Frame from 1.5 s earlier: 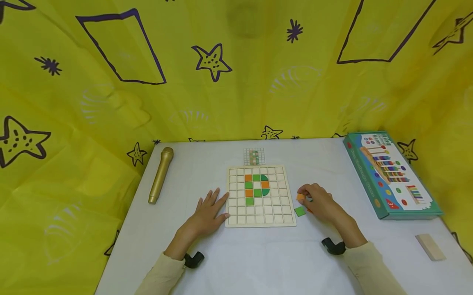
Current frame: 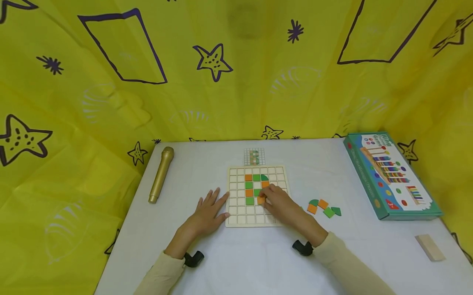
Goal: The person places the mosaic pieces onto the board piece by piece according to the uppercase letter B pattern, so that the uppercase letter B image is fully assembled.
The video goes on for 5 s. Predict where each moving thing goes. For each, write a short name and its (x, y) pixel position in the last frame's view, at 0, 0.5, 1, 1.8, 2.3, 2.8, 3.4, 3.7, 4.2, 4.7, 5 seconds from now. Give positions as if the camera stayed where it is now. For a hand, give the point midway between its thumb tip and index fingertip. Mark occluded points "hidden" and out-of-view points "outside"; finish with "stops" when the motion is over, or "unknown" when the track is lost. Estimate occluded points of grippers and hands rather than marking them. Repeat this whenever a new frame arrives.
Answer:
dark green quarter-circle tile: (313, 202) (313, 202) (312, 199) (311, 196) (309, 195) (305, 194) (301, 191) (301, 192) (300, 191) (285, 195) (271, 200)
right hand: (265, 203) (262, 205) (291, 199) (315, 199) (311, 197) (309, 196) (305, 193) (304, 193) (303, 193) (287, 197) (273, 203)

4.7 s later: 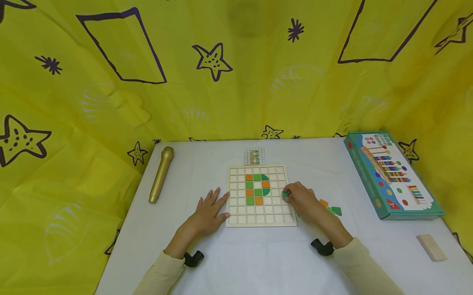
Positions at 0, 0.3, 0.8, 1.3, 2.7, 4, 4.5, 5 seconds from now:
dark green quarter-circle tile: (285, 195) (272, 200) (267, 200) stops
orange square mosaic tile: (324, 202) (324, 202) (324, 202) (324, 202) (311, 196) (250, 209) stops
right hand: (288, 197) (274, 203) (269, 203) (279, 203) (315, 198) (254, 214) (258, 213) (296, 210)

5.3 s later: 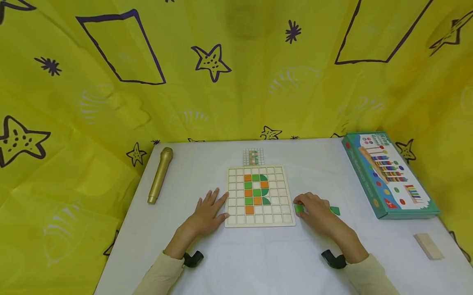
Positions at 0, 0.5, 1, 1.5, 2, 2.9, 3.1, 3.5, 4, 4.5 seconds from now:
light green square mosaic tile: (299, 209) (299, 207) (298, 200) (283, 198) (268, 207) stops
light green square mosaic tile: (328, 212) (328, 212) (328, 212) (328, 212) (328, 212) (328, 212) (328, 212) (328, 211) (324, 202) (318, 196)
right hand: (299, 210) (301, 210) (301, 201) (287, 199) (271, 213) (275, 213) (292, 208) (328, 212) (324, 202) (321, 197)

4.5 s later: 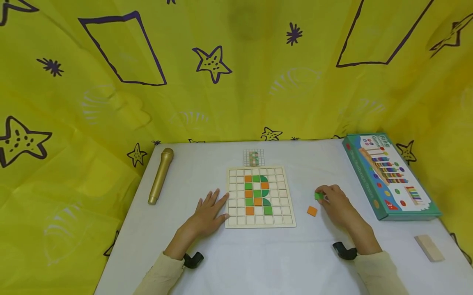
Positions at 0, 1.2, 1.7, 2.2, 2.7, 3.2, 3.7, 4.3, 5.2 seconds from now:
light green square mosaic tile: (319, 197) (253, 220) stops
orange square mosaic tile: (312, 211) (312, 211) (312, 211) (312, 211) (312, 211) (305, 209) (273, 216) (259, 220) (260, 220)
right hand: (321, 198) (258, 224) (256, 224) (295, 210) (315, 214) (309, 210) (276, 217) (265, 223) (335, 211)

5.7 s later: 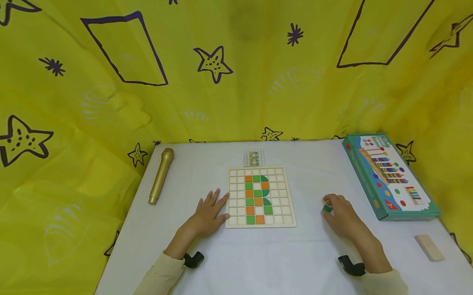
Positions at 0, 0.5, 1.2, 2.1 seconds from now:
dark green quarter-circle tile: (327, 209) (326, 209) (298, 216) (269, 219)
right hand: (328, 208) (326, 211) (298, 219) (270, 224)

